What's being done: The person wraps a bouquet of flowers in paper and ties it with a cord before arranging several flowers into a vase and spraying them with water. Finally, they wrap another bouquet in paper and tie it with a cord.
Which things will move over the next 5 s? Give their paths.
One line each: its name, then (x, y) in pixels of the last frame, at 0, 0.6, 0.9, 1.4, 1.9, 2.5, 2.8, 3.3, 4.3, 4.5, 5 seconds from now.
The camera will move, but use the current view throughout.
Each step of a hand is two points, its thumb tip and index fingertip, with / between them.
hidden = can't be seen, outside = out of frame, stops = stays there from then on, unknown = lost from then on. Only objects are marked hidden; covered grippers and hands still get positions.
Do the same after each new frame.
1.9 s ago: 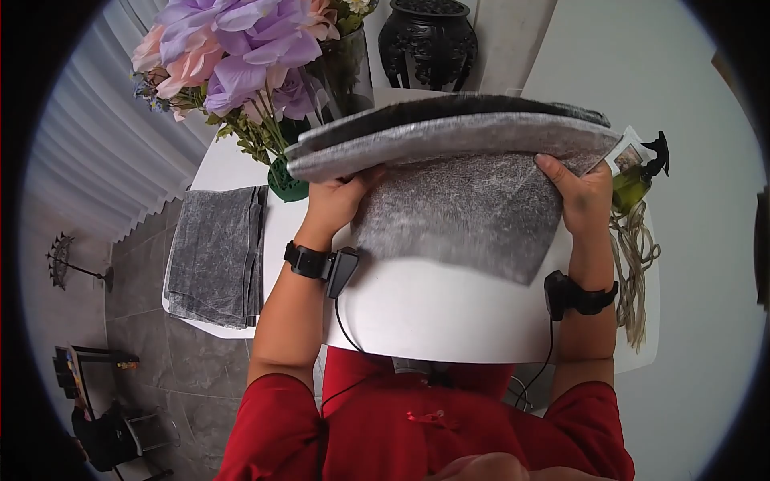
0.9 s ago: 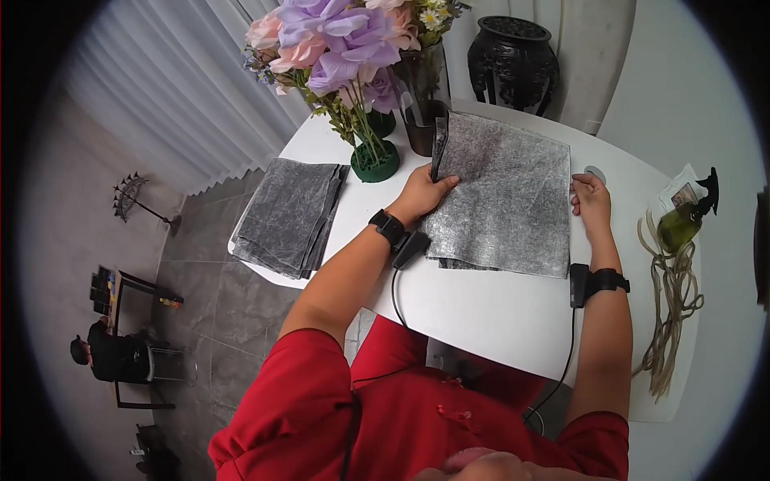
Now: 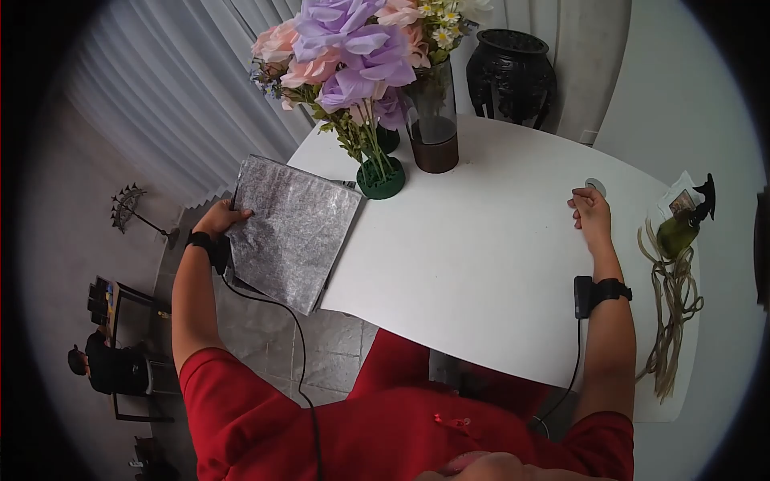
left hand: (249, 212)/(247, 208) (260, 220)/(256, 206) (247, 227)/(241, 201) (294, 244)/(296, 225) (484, 279)/(490, 274) (528, 254)/(516, 265) (521, 228)/(508, 243) (529, 233)/(514, 247) (522, 229)/(521, 231) (527, 256)/(539, 224) (530, 259)/(540, 251)

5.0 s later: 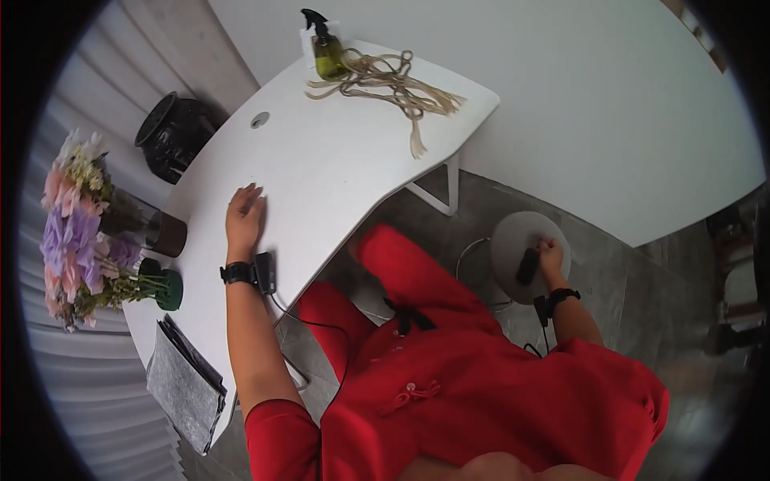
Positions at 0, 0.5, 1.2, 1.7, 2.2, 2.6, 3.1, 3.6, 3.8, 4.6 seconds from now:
left hand: (259, 201)/(259, 190) (257, 201)/(258, 193) (250, 202)/(252, 195) (245, 202)/(243, 195) (251, 208)/(252, 202) (249, 249)/(249, 240) (260, 257)/(246, 242) (260, 250)/(244, 237) (257, 246)/(242, 233) (257, 244)/(241, 230)
right hand: (541, 241)/(540, 239) (548, 235)/(549, 233) (296, 138)/(292, 136) (238, 163)/(235, 164) (242, 159)/(238, 163) (242, 164)/(238, 168) stops

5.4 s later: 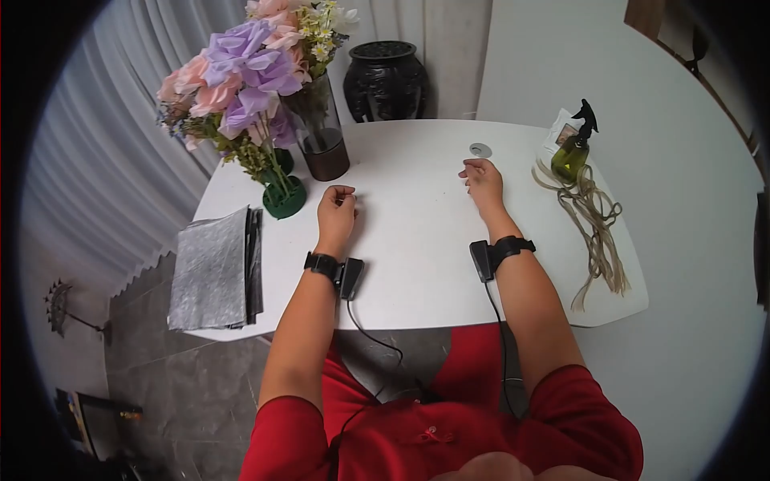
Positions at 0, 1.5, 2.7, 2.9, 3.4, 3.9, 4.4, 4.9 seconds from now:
green spray bottle: (571, 154) (477, 92) (360, 23) (359, 38) (381, 173) (365, 219) (439, 203) (447, 197)
tall pink and lilac roses in green base: (241, 126) (241, 126) (241, 126) (241, 126) (241, 126) (241, 126) (241, 126) (265, 130)
left hand: (350, 193)/(351, 191) (354, 241)/(349, 223) unknown
right hand: (464, 166)/(462, 163) (456, 35)/(471, 45) (310, 13)/outside (310, 36)/(332, 9) (327, 156)/(332, 133) (328, 188)/(335, 169) (452, 159)/(448, 150) (461, 156)/(455, 150)

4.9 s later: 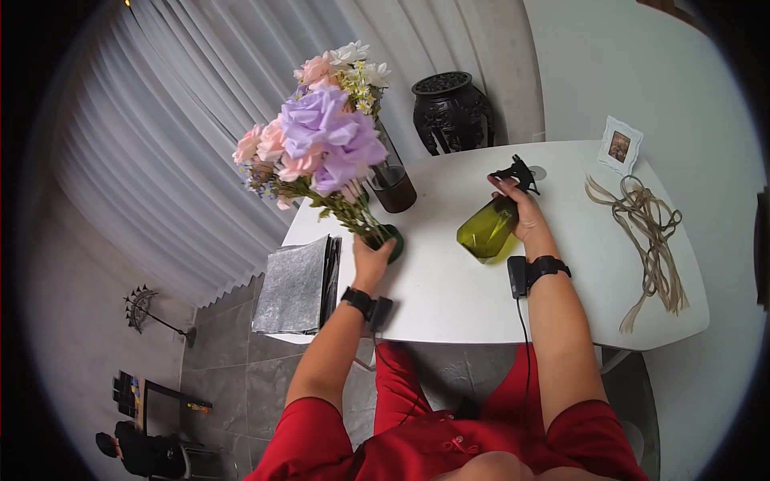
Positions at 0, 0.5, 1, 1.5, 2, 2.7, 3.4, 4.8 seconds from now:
green spray bottle: (493, 222) (532, 204) (520, 204) (518, 201) (516, 204) (459, 188) (438, 201) (399, 251)
tall pink and lilac roses in green base: (331, 174) (448, 124) (445, 101) (439, 105) (448, 108) stops
left hand: (392, 239)/(376, 230) (480, 202)/(462, 184) (475, 165)/(449, 157) (468, 171)/(438, 155) (400, 240)/(384, 223) (394, 244)/(381, 227) stops
right hand: (502, 182)/(498, 178) (552, 172)/(549, 169) (539, 168)/(539, 165) (543, 166)/(544, 161) (546, 168)/(544, 158) (476, 115)/(465, 115) (452, 123)/(440, 129) (379, 191)/(377, 199)

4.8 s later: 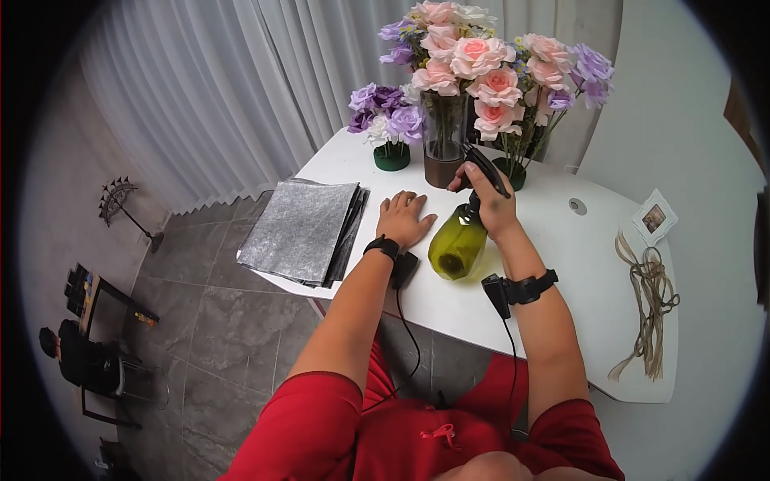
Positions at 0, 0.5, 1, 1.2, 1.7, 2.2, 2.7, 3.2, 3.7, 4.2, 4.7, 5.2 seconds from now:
green spray bottle: (462, 234) (451, 238) (461, 106) (426, 110) (407, 151) (431, 153) (386, 127) (539, 45) (500, 69) (408, 180) (431, 163) (484, 167)
left hand: (432, 217)/(422, 196) (430, 216)/(419, 196) (427, 215)/(416, 197) (425, 216)/(415, 198) (391, 193)/(396, 200) (385, 189)/(391, 196) (389, 190)/(395, 198) (393, 192)/(398, 199) stops
right hand: (468, 165)/(458, 172) (454, 172)/(447, 171) (429, 19)/(441, 36) (385, 44)/(399, 53) (366, 110)/(393, 112) (403, 105)/(423, 108) (353, 71)/(374, 79) outside (444, 16)/(463, 21) (365, 159)/(382, 144) (404, 111)/(419, 112) (502, 75)/(502, 74)

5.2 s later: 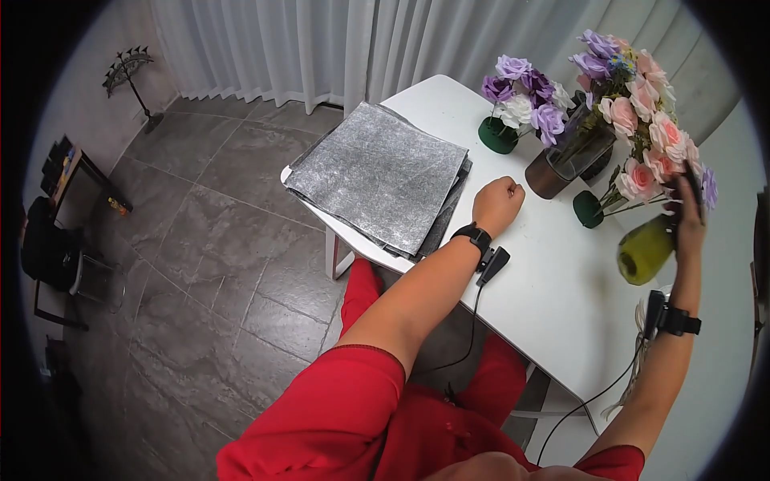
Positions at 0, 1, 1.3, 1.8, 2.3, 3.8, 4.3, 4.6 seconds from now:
green spray bottle: (651, 244) (659, 287) (661, 294) (688, 331) (675, 307) (663, 308) stops
right hand: (685, 179)/(677, 169) (691, 229)/(681, 227) (693, 240)/(683, 238) (722, 311)/(720, 311) (706, 289)/(704, 290) (621, 261)/(619, 256) (601, 256)/(597, 250) (601, 256)/(597, 250)

